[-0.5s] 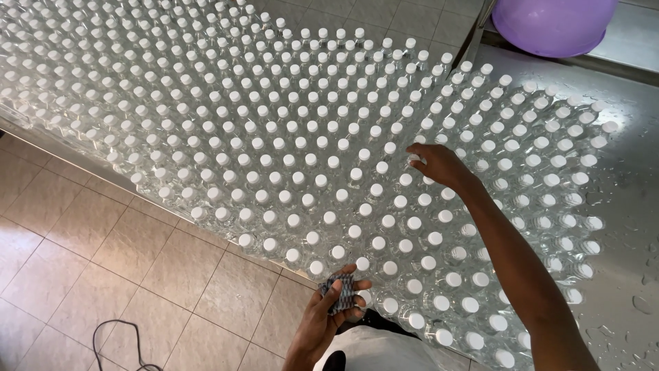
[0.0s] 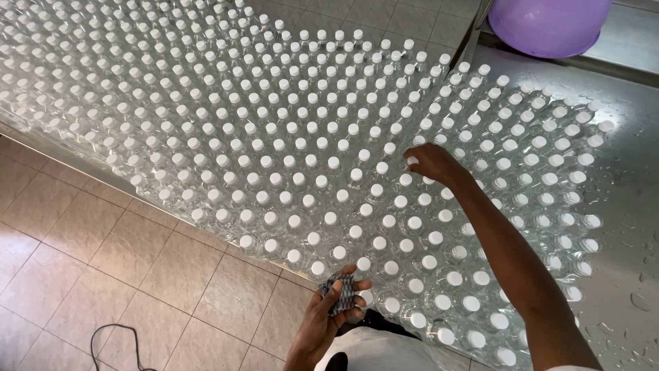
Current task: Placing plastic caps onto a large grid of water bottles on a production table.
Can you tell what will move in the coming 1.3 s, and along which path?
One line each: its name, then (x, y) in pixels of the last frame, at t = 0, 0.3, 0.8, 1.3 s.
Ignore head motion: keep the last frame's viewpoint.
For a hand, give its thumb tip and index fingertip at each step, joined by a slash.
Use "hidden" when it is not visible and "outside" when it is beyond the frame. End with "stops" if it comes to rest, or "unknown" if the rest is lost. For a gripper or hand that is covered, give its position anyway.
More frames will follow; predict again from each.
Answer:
bundle of dark patterned plastic cap seals: (341, 293) (337, 293) (350, 283) (373, 286)
left hand: (338, 282)/(355, 269) (333, 283)/(350, 268) (348, 271)/(366, 259) (380, 279)/(397, 279)
right hand: (409, 170)/(404, 157) (410, 171)/(403, 157) (400, 218)/(392, 205) (384, 275)/(378, 259)

